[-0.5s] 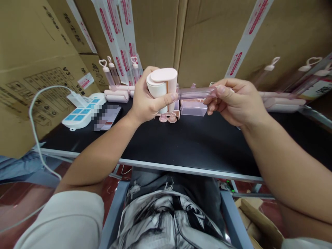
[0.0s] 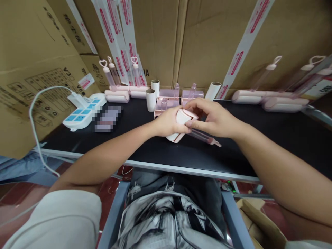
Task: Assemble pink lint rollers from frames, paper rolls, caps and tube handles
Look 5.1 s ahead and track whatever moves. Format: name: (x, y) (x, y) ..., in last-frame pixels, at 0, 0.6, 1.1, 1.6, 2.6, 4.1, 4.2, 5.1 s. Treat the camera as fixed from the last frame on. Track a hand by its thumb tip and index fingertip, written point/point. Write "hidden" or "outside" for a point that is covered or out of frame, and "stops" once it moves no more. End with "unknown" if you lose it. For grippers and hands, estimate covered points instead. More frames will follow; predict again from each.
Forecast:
white paper roll with pink end caps: (177, 127) (193, 129) (182, 114) (183, 125) (157, 143) stops
pink lint roller frame: (184, 126) (203, 129) (199, 127) (198, 123) (196, 116) (188, 112) (185, 111) (196, 125)
clear pink tube handle with heart loop: (204, 137) (204, 137) (204, 137) (204, 137) (209, 125) (202, 111) (212, 98) (217, 111)
left hand: (190, 131)/(189, 115) (201, 141)/(201, 126) (199, 126)/(187, 112) (189, 133)/(187, 121) (201, 132)/(194, 114) (192, 113)/(192, 112) (191, 112)/(191, 111) (186, 136)/(188, 131)
right hand: (185, 127)/(184, 113) (198, 140)/(203, 128) (196, 130)/(206, 120) unknown

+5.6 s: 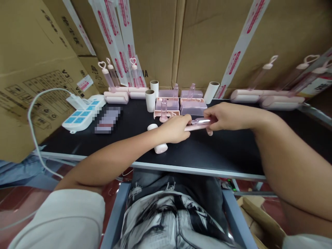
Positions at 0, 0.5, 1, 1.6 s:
pink lint roller frame: (198, 127) (201, 120) (196, 116) (199, 117)
clear pink tube handle with heart loop: (201, 121) (199, 111) (195, 111) (195, 112)
left hand: (186, 133)/(190, 126) (180, 117)/(185, 107) (186, 116)/(190, 106) (195, 119)/(183, 117)
right hand: (209, 131)/(213, 126) (215, 121)/(217, 117) (203, 118)/(205, 115) (203, 111)/(199, 114)

